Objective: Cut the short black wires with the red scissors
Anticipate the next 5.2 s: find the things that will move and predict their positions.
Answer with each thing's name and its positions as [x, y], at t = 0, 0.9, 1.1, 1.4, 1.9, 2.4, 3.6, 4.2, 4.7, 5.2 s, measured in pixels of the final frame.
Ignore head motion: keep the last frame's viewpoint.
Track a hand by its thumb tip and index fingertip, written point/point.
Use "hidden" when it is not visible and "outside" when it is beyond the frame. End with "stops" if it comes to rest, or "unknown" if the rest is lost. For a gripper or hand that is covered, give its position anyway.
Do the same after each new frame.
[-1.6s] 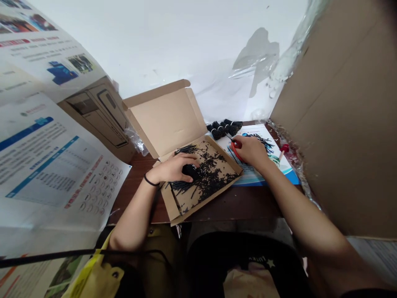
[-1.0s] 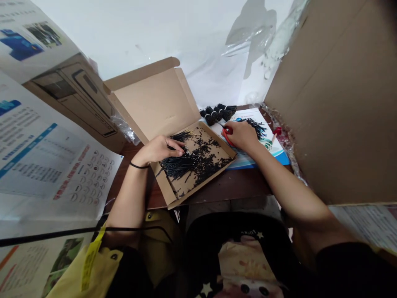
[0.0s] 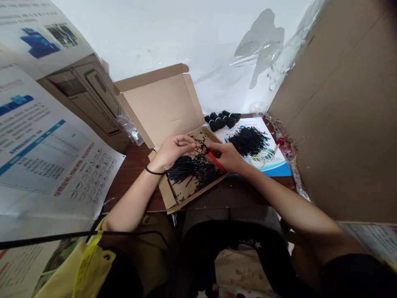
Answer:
red-handled scissors: [212, 156] [217, 151] [220, 149] [218, 146] [214, 152] stops
left hand: [199, 147]/[197, 144] [197, 141]/[200, 140] [203, 145]/[203, 144] [203, 144]/[205, 143] [204, 146]/[202, 144] [202, 146]/[201, 144] [198, 143]/[205, 146] [202, 145]/[204, 149] [204, 144]/[205, 147] [202, 143]/[201, 148]
right hand: [206, 157]/[204, 154] [205, 153]/[206, 152] [208, 148]/[209, 146] [209, 146]/[212, 141] [206, 154]/[207, 146] [206, 155]/[207, 148] [205, 154]/[207, 147] [206, 154]/[209, 149] stops

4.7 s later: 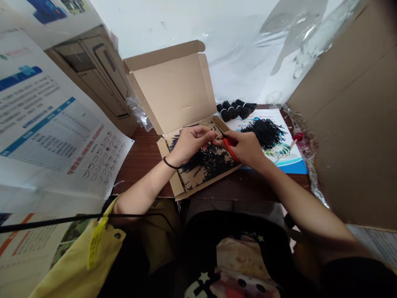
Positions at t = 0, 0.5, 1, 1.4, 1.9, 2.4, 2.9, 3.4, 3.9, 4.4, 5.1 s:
red-handled scissors: [226, 143] [227, 143] [226, 143] [227, 143] [238, 136] [262, 128] [259, 123] [233, 142] [236, 139] [243, 131] [234, 138]
short black wire: [216, 137] [216, 138] [216, 138] [217, 137] [233, 131] hidden hidden hidden hidden hidden hidden
short black wire: hidden hidden hidden hidden hidden hidden hidden [201, 130] [212, 131] [220, 137] [217, 134]
left hand: [217, 133]/[217, 136] [215, 132]/[213, 137] [216, 133]/[211, 136] [216, 133]/[211, 135] [215, 129]/[218, 130] [204, 158]/[203, 154] [203, 158]/[200, 158] [204, 122]/[202, 117] [204, 120]/[198, 123] [214, 132]/[207, 133] [214, 134]/[218, 136]
right hand: [217, 143]/[220, 139] [217, 144]/[220, 141] [216, 145]/[218, 139] [215, 148]/[213, 139] [234, 137]/[234, 136] [266, 126]/[266, 124] [260, 120]/[261, 115] [217, 143]/[217, 138] [221, 143]/[218, 133] [228, 133]/[229, 128] [221, 139]/[221, 130]

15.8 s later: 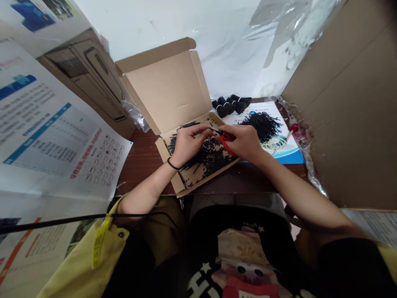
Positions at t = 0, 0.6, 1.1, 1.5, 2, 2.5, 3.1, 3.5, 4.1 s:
red-handled scissors: [223, 138] [226, 137] [222, 140] [224, 136] [229, 135] [248, 122] [242, 127] [227, 133] [218, 147]
left hand: [212, 130]/[214, 131] [212, 131]/[215, 131] [211, 131]/[214, 131] [214, 133]/[214, 133] [217, 134]/[216, 133] [207, 138]/[206, 139] [204, 145]/[200, 148] [206, 143]/[201, 145] [210, 144]/[209, 145]
right hand: [217, 138]/[216, 131] [219, 135]/[219, 129] [217, 138]/[216, 133] [222, 133]/[220, 130] [214, 140]/[213, 129] [250, 119]/[247, 114] [243, 123]/[244, 122] [223, 133]/[221, 125] [215, 147]/[213, 143]

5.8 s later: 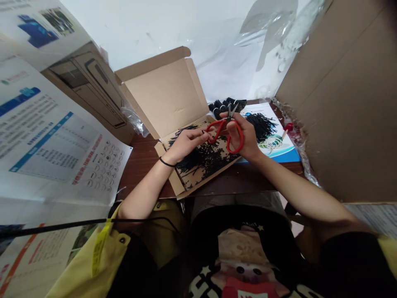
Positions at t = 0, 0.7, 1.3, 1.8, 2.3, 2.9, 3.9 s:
red-handled scissors: [226, 130] [213, 118] [216, 120] [217, 122] [213, 126] [206, 136] [205, 135]
short black wire: [207, 134] [186, 122] [188, 124] [192, 124] [189, 125] [189, 122] hidden
left hand: [211, 136]/[214, 141] [187, 115]/[190, 122] [188, 115]/[192, 124] [191, 117]/[194, 125] [189, 117]/[191, 123] [195, 118]/[193, 129] [216, 142]/[201, 150]
right hand: [229, 124]/[219, 116] [222, 125]/[224, 140] [212, 136]/[212, 144] [216, 129]/[211, 133] [212, 132]/[218, 144] [222, 133]/[218, 150] [204, 171]/[222, 173]

